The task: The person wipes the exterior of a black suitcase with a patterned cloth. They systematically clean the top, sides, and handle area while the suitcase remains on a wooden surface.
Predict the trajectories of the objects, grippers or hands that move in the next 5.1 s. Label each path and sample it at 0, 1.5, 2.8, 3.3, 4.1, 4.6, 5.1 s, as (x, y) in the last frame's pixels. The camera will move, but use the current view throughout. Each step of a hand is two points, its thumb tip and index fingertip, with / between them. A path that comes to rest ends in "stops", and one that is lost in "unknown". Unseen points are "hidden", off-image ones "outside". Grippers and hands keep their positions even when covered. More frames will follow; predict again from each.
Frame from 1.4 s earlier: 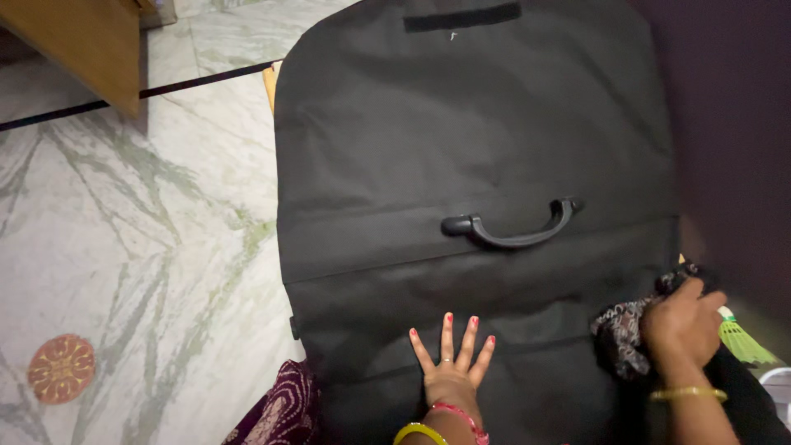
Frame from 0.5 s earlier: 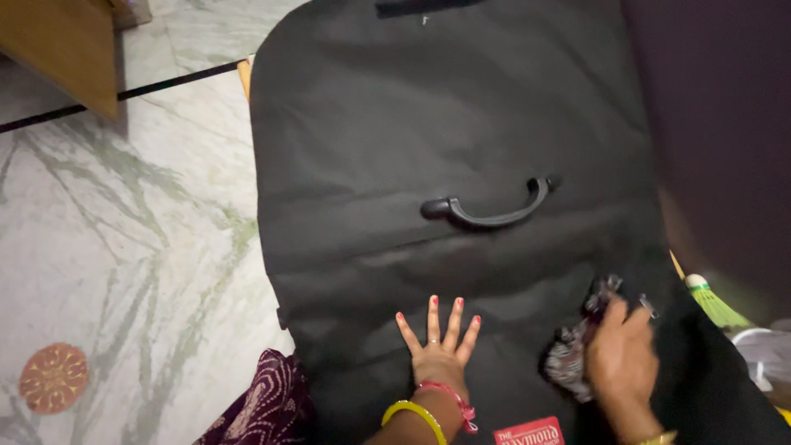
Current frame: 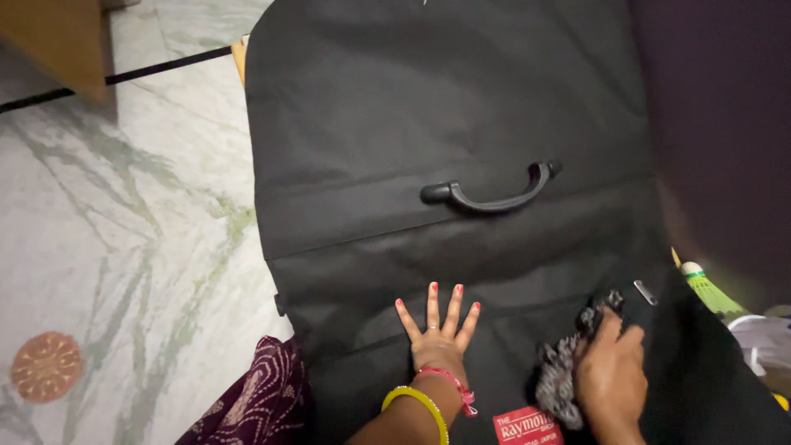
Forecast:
black garment bag with handle and red label: (488, 221) (488, 221) (488, 221) (488, 221) (499, 210) (491, 213) (486, 202)
dark patterned cloth: (569, 366) (565, 371) (564, 405) (504, 434) (642, 330) (704, 308) (664, 261)
left hand: (456, 398)/(475, 310) (454, 377)/(479, 307) (460, 377)/(477, 302) (448, 403)/(480, 300) (348, 295)/(325, 300) (329, 258)/(333, 274) (296, 210)/(290, 220)
right hand: (586, 341)/(610, 312) (585, 338)/(606, 311) (590, 370)/(615, 350) (525, 399)/(544, 363) (662, 292)/(710, 282) (710, 274)/(745, 271) (706, 249)/(752, 223)

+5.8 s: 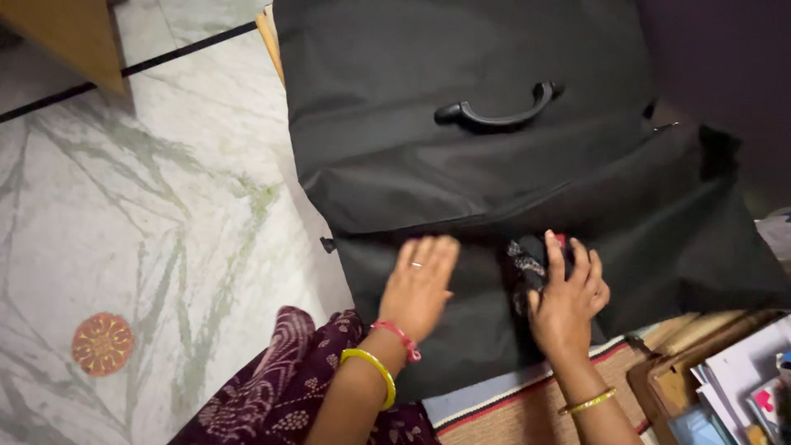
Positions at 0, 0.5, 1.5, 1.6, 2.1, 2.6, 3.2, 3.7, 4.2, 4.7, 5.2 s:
dark patterned cloth: (529, 265) (505, 267) (425, 284) (460, 283) (412, 330) (397, 347) (439, 307) (496, 281) (542, 303) (558, 324) (568, 326)
left hand: (453, 299)/(456, 247) (422, 311)/(410, 224) (405, 323)/(394, 225) (406, 327)/(393, 227) (396, 277)/(402, 226) (386, 256)/(396, 224) (414, 255)/(413, 221) (446, 271)/(452, 235) (439, 283)/(448, 240) (438, 289)/(450, 242) (443, 284)/(453, 245)
right hand: (532, 293)/(552, 237) (481, 277)/(516, 242) (435, 294)/(428, 256) (470, 288)/(463, 252) (421, 328)/(407, 297) (403, 350)/(385, 337) (444, 302)/(438, 276) (504, 279)/(506, 255) (551, 292)/(555, 269) (570, 305)/(577, 285) (580, 300)/(588, 278)

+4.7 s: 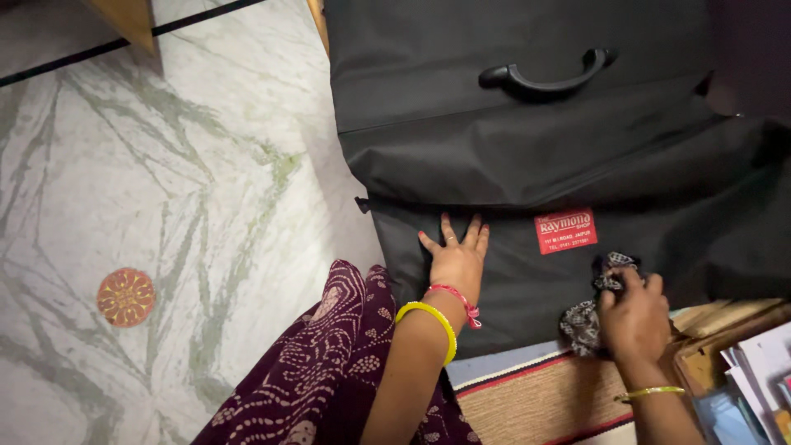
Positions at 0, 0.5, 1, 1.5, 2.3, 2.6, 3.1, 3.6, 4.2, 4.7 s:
dark patterned cloth: (591, 311) (600, 315) (610, 290) (574, 260) (598, 284) (622, 292) (633, 295) (608, 303) (630, 343) (655, 365)
left hand: (468, 269)/(483, 222) (473, 265)/(485, 225) (513, 243)/(544, 206) (510, 240)/(536, 202) (511, 250)/(531, 210) (510, 255)/(528, 215) (513, 260)/(527, 219) (517, 254)/(528, 212) (592, 306)/(621, 272) (636, 305)/(669, 275)
right hand: (605, 294)/(613, 273) (616, 289)/(626, 267) (635, 254)/(682, 229) (582, 242)/(583, 210) (616, 264)/(640, 233) (632, 268)/(647, 246) (653, 267)/(678, 252) (626, 281)/(651, 267) (663, 305)/(680, 290) (691, 327)/(720, 304)

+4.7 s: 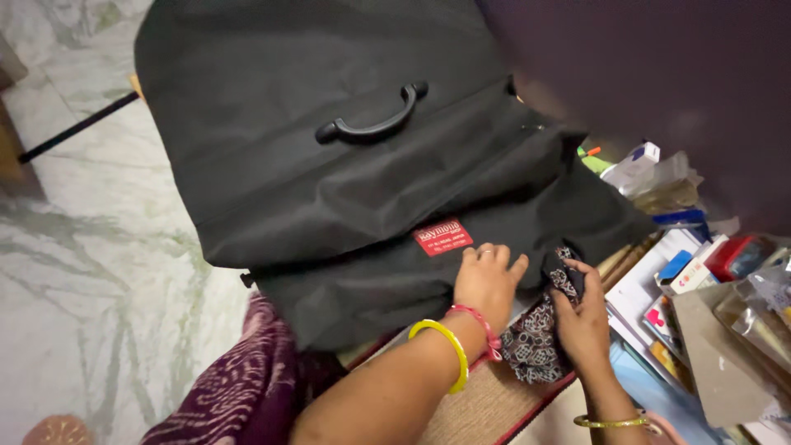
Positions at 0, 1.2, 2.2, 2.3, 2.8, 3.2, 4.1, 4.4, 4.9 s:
dark patterned cloth: (539, 331) (548, 388) (528, 396) (537, 402) (547, 376) (516, 299) (516, 258) (509, 255) (509, 278)
left hand: (505, 286)/(522, 253) (454, 349)/(453, 336) (468, 329)/(488, 281) (467, 332)/(486, 282) (465, 296)/(481, 253) (459, 288)/(470, 244) (448, 287)/(447, 250) (452, 296)/(463, 246) (456, 288)/(468, 246)
right hand: (553, 289)/(567, 264) (553, 342)/(557, 305) (542, 381)/(557, 338) (550, 381)/(564, 340) (556, 330)/(571, 299) (528, 279)/(543, 240) (522, 240)/(539, 204) (516, 236)/(537, 203) (517, 239)/(542, 208)

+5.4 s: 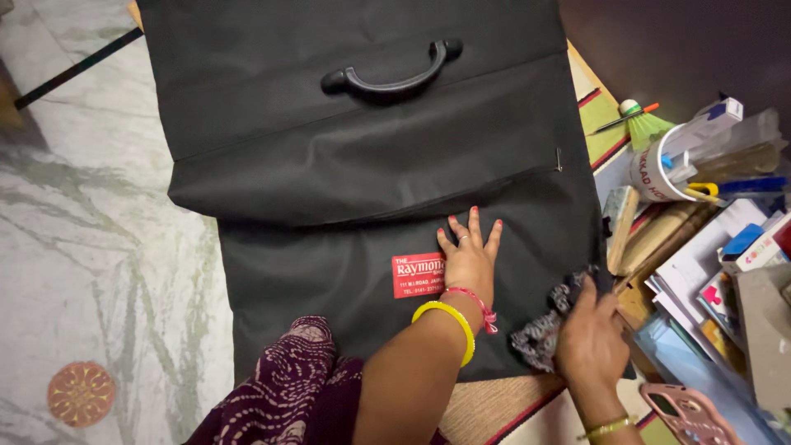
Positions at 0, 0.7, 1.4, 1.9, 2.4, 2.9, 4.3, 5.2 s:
dark patterned cloth: (546, 329) (564, 368) (495, 368) (521, 265) (558, 233) (543, 236) (520, 241) (535, 302)
left hand: (478, 267)/(498, 219) (482, 272)/(499, 216) (485, 272)/(495, 221) (478, 263)/(482, 216) stops
right hand: (566, 322)/(592, 282) (592, 338)/(622, 299) (512, 318)/(514, 275) (526, 254)/(527, 208) (575, 202)/(591, 178) (562, 202)/(596, 183) (533, 215)/(559, 182) (557, 271)/(582, 259)

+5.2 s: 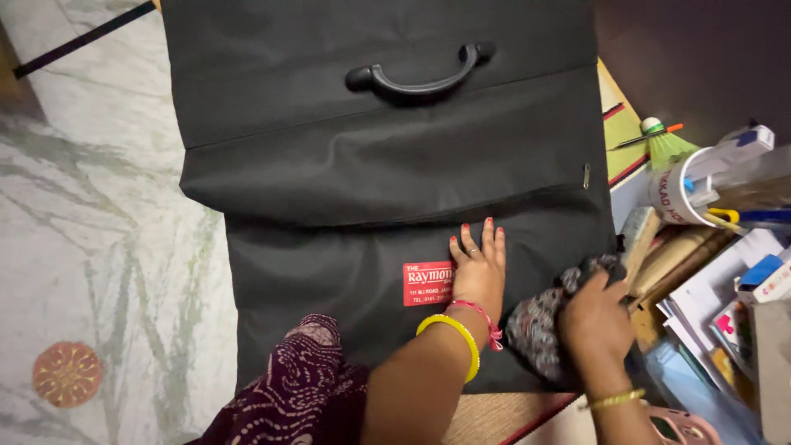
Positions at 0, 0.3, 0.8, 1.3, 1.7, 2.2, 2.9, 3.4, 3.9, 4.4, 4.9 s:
dark patterned cloth: (549, 321) (564, 370) (567, 412) (555, 375) (540, 381) (541, 349) (402, 321) (538, 262) (549, 257) (583, 256) (529, 178)
left hand: (488, 278)/(498, 230) (487, 278)/(498, 227) (482, 280)/(499, 231) (458, 312)/(484, 246) (443, 308)/(458, 258) (428, 277)/(430, 257) (409, 237)/(421, 212) (415, 220)/(416, 202) (443, 234)/(448, 198) (454, 222)/(451, 198) (443, 206)/(455, 170)
right hand: (574, 290)/(600, 280) (581, 358)/(621, 324) (596, 395)/(636, 361) (571, 364)/(589, 319) (555, 368)/(567, 322) (561, 321)/(582, 284) (397, 286)/(414, 253) (550, 233)/(569, 198) (571, 221)/(565, 193) (606, 214)/(627, 181) (553, 170)/(543, 134)

